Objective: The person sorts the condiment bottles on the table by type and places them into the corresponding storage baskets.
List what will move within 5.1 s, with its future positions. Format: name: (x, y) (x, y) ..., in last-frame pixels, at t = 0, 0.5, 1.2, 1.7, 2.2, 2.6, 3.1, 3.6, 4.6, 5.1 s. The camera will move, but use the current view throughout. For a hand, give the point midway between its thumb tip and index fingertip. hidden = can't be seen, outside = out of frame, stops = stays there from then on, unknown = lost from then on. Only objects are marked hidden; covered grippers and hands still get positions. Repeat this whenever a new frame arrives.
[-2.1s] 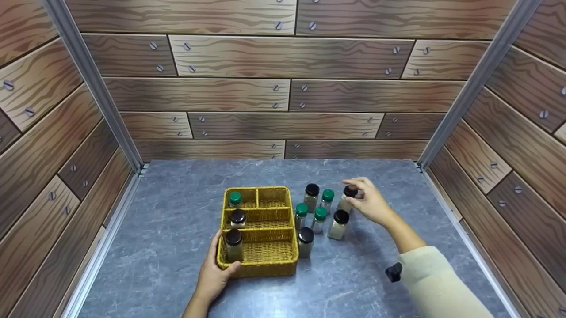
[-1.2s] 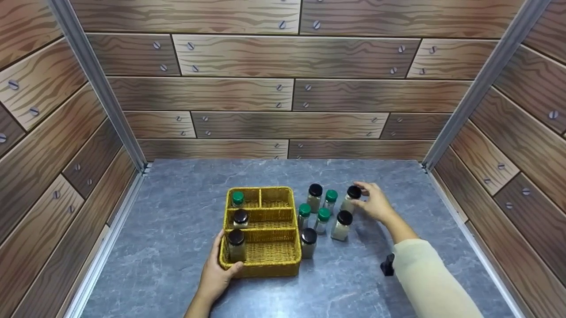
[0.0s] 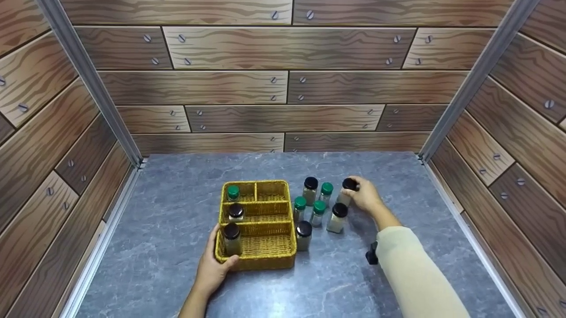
black-capped jar of pale seasoning: (346, 192) (346, 191) (349, 193) (354, 192) (353, 184) (350, 181) (343, 183) (334, 188) (311, 198) (293, 202)
right hand: (351, 188) (351, 187) (355, 190) (360, 186) (358, 177) (354, 175) (347, 178) (338, 182) (314, 192) (297, 196)

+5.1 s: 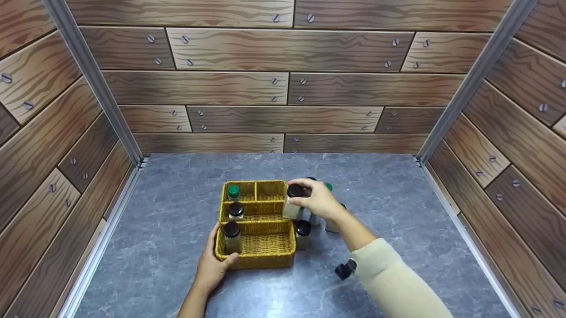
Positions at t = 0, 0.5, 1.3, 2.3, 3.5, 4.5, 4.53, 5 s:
black-capped jar of pale seasoning: (293, 201) (280, 205) (268, 204) (260, 210) (257, 213) stops
right hand: (296, 195) (283, 200) (271, 199) (264, 209) stops

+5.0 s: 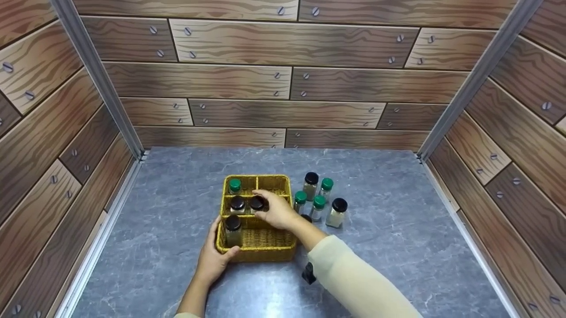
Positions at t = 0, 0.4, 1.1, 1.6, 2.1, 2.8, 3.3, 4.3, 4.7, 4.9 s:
black-capped jar of brown seasoning: (303, 232) (303, 232) (303, 232) (303, 232) (303, 232) (304, 229) (303, 230) (311, 223) (312, 219) (312, 215)
right hand: (263, 206) (267, 205) (298, 212) (308, 219) (310, 224) (307, 225) (307, 225) (316, 217) (318, 212) (318, 209)

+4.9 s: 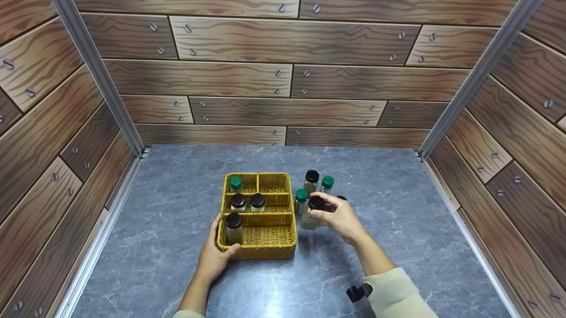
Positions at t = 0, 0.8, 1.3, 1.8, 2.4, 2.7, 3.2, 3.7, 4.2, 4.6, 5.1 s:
black-capped jar of brown seasoning: (313, 213) (309, 205) (302, 208) (291, 213) (281, 218) (274, 221) (266, 227) (260, 229) (255, 229) stops
right hand: (318, 206) (312, 198) (305, 202) (295, 207) (284, 214) (277, 218) (269, 222) (264, 227) (259, 226) stops

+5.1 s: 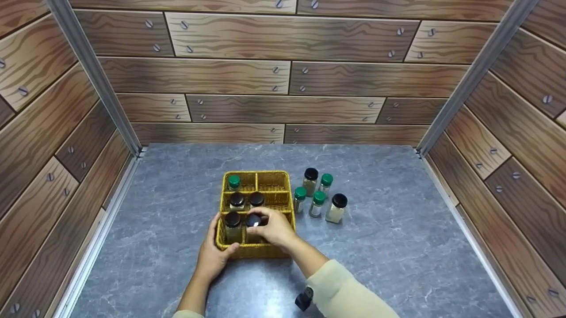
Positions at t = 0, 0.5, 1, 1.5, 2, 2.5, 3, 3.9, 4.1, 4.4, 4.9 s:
right hand: (257, 225) (258, 225) (256, 225) (257, 224) (263, 221) (281, 216) (299, 214) (324, 211) (331, 208) (336, 205) (342, 202)

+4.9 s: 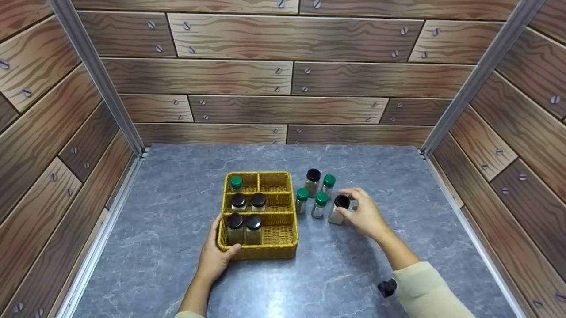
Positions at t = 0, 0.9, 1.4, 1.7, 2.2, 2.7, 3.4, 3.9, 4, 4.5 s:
black-capped jar of pale seasoning: (339, 209) (339, 209) (339, 210) (339, 209) (339, 210) (339, 211) (341, 213) (337, 211) (336, 209) (326, 207)
right hand: (345, 203) (345, 205) (346, 205) (346, 205) (345, 205) (347, 206) (347, 207) (344, 203) (342, 202) (332, 200)

